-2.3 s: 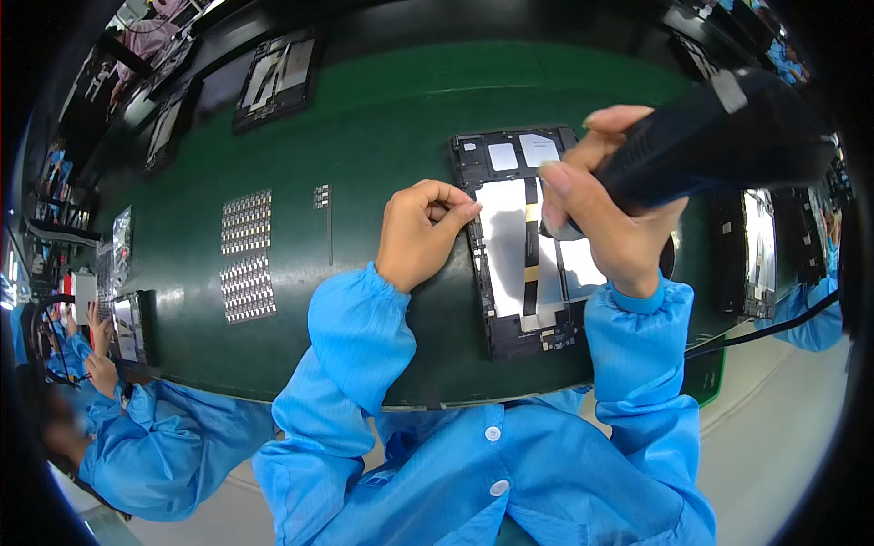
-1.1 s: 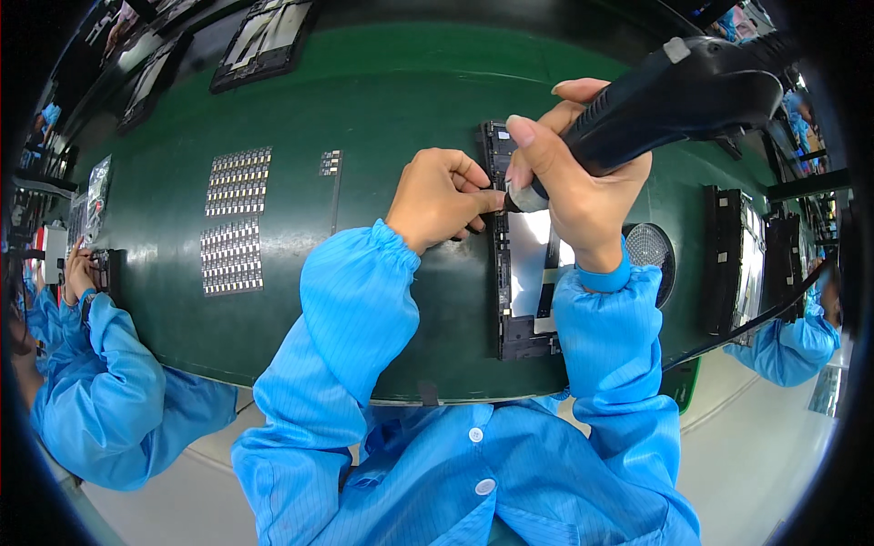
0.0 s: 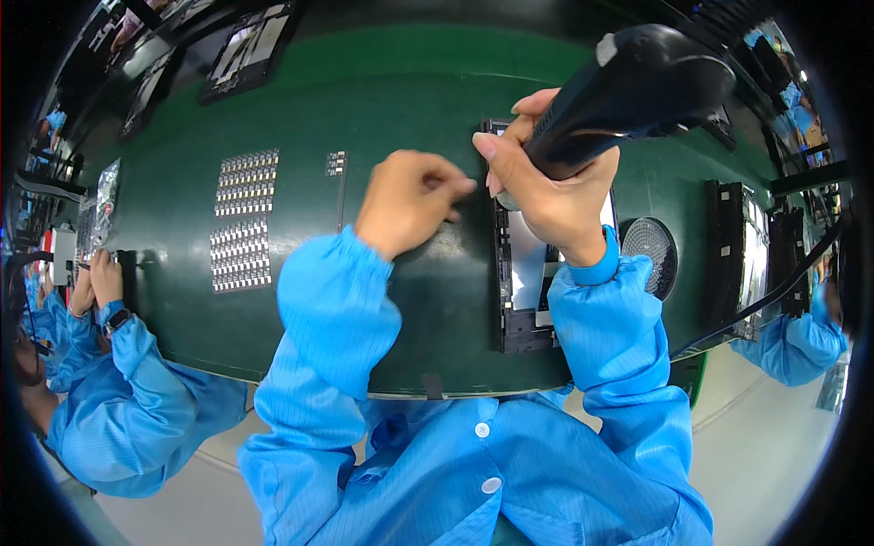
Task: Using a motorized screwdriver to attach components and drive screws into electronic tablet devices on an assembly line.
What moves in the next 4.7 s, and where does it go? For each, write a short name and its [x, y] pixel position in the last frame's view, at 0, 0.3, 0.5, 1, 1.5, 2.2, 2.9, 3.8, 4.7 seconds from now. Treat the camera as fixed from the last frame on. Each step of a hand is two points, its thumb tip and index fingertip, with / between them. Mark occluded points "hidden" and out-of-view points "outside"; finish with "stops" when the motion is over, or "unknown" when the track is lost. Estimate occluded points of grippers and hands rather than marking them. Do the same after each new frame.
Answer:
black electric screwdriver: [615, 102] [714, 148] [746, 221] [763, 229] [752, 204] [695, 104] [630, 67] [639, 74] [643, 81]
thin strip of small circuit components: [336, 165] [387, 171] [397, 208] [419, 222] [423, 219] hidden hidden hidden hidden
left hand: [469, 201]/[466, 193] [380, 215]/[388, 181] [370, 225]/[379, 188] [405, 227]/[396, 215] [401, 227]/[391, 219] [487, 244]/[490, 232] [453, 215]/[457, 208] [510, 206]/[508, 184] [511, 206]/[503, 197]
right hand: [482, 144]/[513, 106] [588, 156]/[626, 89] [671, 199]/[710, 138] [711, 209]/[727, 200] [694, 191]/[714, 183] [586, 109]/[620, 71] [513, 100]/[543, 70] [519, 104]/[549, 64] [512, 110]/[544, 70]

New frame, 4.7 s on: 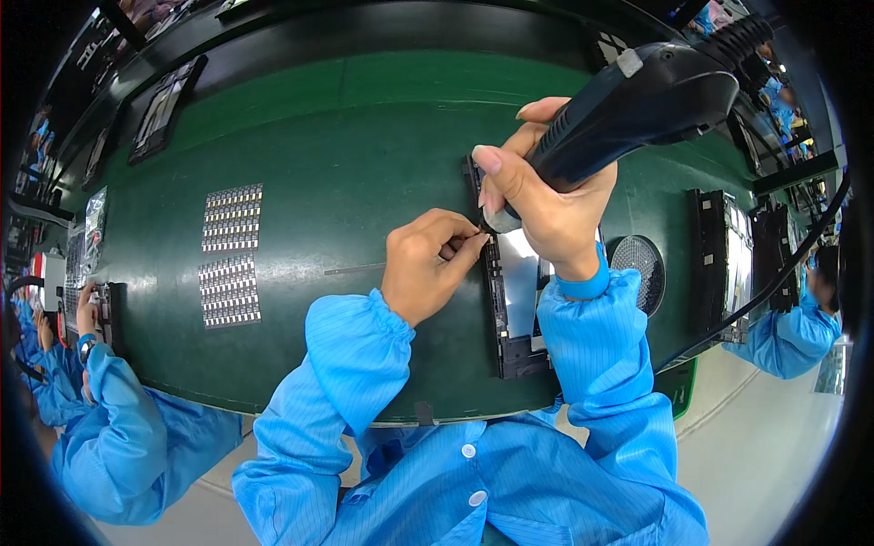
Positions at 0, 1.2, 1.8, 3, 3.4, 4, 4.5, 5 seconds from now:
black electric screwdriver: [615, 120] [590, 108] [530, 161] [639, 236] [623, 248] [676, 233] [748, 236] [737, 206]
open tablet with silver panels: [530, 269] [530, 269] [530, 269] [416, 25] [401, 32] stops
open tablet with silver panels: [620, 55] [620, 55] [620, 55] [620, 55] [592, 59] [581, 101] [565, 257] [560, 254]
left hand: [481, 242]/[473, 234] [431, 236]/[446, 222] [451, 261]/[465, 247] [431, 104]/[436, 85] [559, 114]/[550, 62] [541, 162]/[562, 121] [528, 378]/[542, 341] [554, 368]/[565, 335]
right hand: [482, 154]/[515, 111] [468, 157]/[500, 121] [459, 190]/[485, 152] [655, 266]/[592, 227] [636, 279]/[575, 223] [700, 260]/[631, 212] [761, 258]/[720, 207] [753, 222]/[710, 177]

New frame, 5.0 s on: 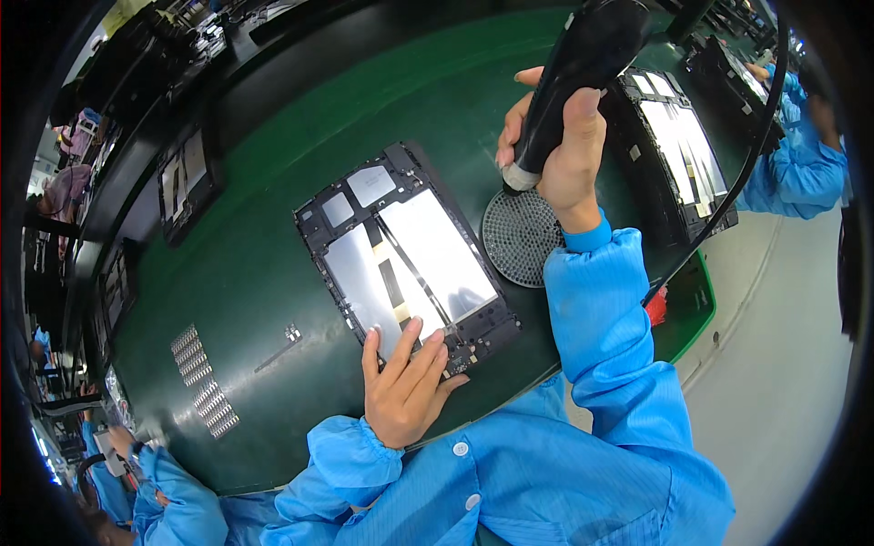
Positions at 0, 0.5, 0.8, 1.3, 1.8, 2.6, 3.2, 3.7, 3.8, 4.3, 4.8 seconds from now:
black electric screwdriver: [571, 85] [565, 80] [606, 95] [320, 151] [298, 153] [266, 174] [261, 183] [253, 198] [253, 199] [431, 94] [600, 96]
thin strip of small circuit components: [292, 334] [292, 334] [313, 318] [352, 288] hidden hidden hidden hidden [300, 333] [302, 328] [312, 317]
left hand: [456, 383]/[439, 353] [407, 365]/[418, 358] [331, 329]/[323, 317] [327, 284]/[327, 280] [346, 263]/[344, 260] [341, 262]/[341, 262] [343, 261]/[341, 263] [337, 266]/[337, 266] [312, 263]/[313, 264] [306, 338]/[288, 324] [310, 326]/[301, 323]
right hand: [600, 93]/[516, 75] [574, 91]/[516, 85] [650, 114]/[548, 67] [320, 184]/[284, 165] [313, 194]/[273, 160] [264, 217]/[254, 180] [262, 233]/[250, 189] [249, 261]/[250, 205] [252, 271]/[251, 213] [515, 151]/[347, 72] [635, 108]/[539, 82]

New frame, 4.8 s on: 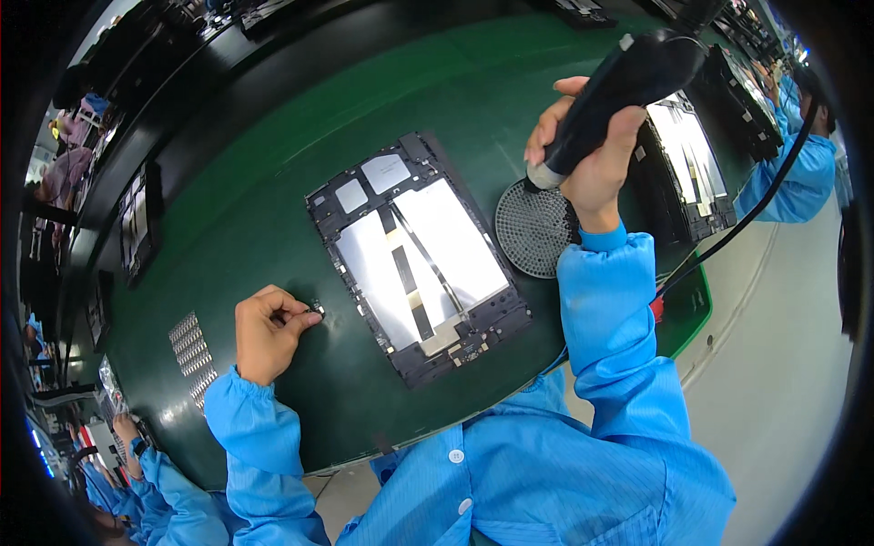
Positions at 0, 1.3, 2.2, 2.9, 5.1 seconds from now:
black electric screwdriver: [612, 102] [413, 108] [323, 128] [308, 132] [581, 203]
open tablet with silver panels: [415, 259] [415, 259] [415, 259] [431, 254] [210, 136]
thin strip of small circuit components: [317, 308] [309, 293] stops
left hand: [314, 318]/[305, 314] [355, 301]/[352, 294] [341, 305]/[356, 292] [465, 373]/[462, 348] [525, 110]/[529, 65]
right hand: [645, 115]/[554, 86] [446, 126]/[358, 122] [330, 138]/[293, 147] [310, 159]/[287, 148] [660, 295]/[510, 304]

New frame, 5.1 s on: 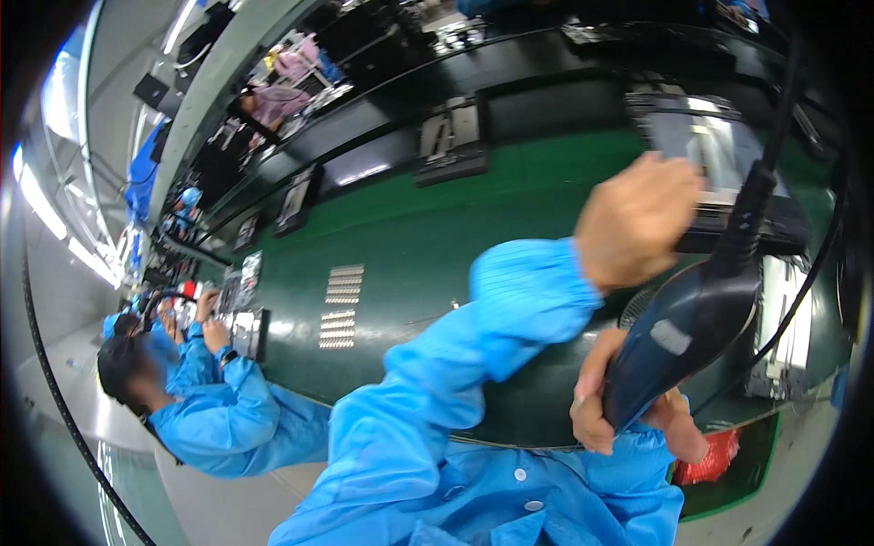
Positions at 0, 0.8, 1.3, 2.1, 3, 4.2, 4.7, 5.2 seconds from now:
black electric screwdriver: [676, 339] [760, 272] [744, 267] [754, 288] [588, 217] [547, 209] [544, 213] [756, 271]
open tablet with silver panels: [710, 167] [565, 327] [571, 323] stops
left hand: [686, 238]/[698, 197] [529, 433]/[540, 389] [539, 411]/[549, 405] [490, 350]/[489, 343] [519, 300]/[519, 298] [527, 295]/[520, 288] [452, 272]/[451, 261] [473, 309]/[470, 294]
right hand: [700, 448]/[584, 387] [681, 268]/[706, 249] [668, 270]/[692, 253] [685, 274]/[715, 247] [511, 247]/[529, 220] [486, 250]/[497, 221] [477, 261]/[486, 233] [687, 264]/[715, 237]

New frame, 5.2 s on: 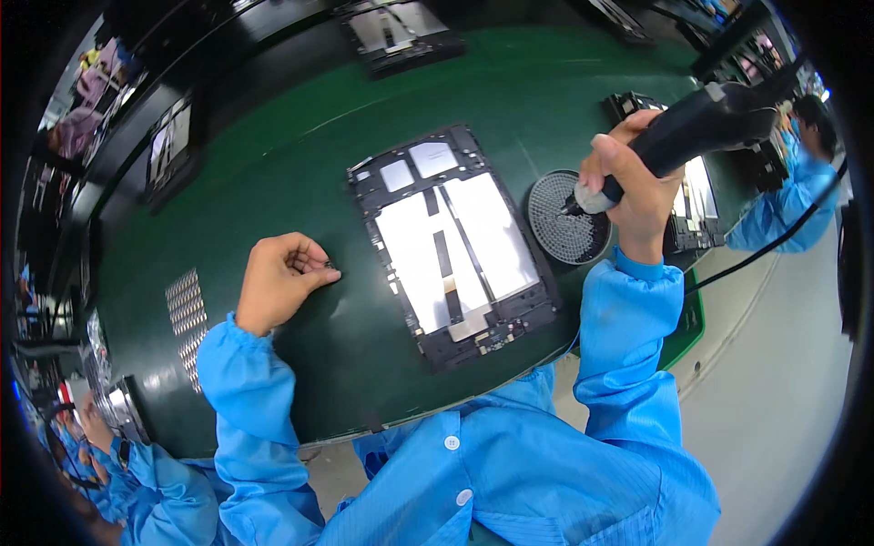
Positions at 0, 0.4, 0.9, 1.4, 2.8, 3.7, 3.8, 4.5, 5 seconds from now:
black electric screwdriver: [683, 136] [660, 133] [636, 127] [551, 82] [435, 95] [516, 197] [499, 205] [406, 211] [519, 90]
open tablet with silver panels: [451, 246] [451, 246] [451, 246] [451, 246] [451, 246] [473, 67] [469, 58] [472, 12] [472, 12]
open tablet with silver panels: [399, 34] [399, 34] [399, 34] [399, 34] [399, 34] [399, 34] [399, 34] [300, 53] [303, 127]
left hand: [331, 275]/[321, 259] [327, 277]/[316, 273] [350, 290]/[348, 286] [407, 287]/[409, 273] [359, 267]/[370, 252] [441, 157]/[440, 117] [449, 135]/[444, 97] [257, 112]/[262, 77] [196, 182]/[202, 140]
right hand: [600, 140]/[622, 110] [569, 145]/[590, 124] [555, 147]/[575, 131] [423, 142]/[450, 92] [342, 180]/[356, 144] [426, 234]/[448, 197] [417, 241]/[436, 210] [421, 244]/[434, 199] [492, 142]/[523, 100]

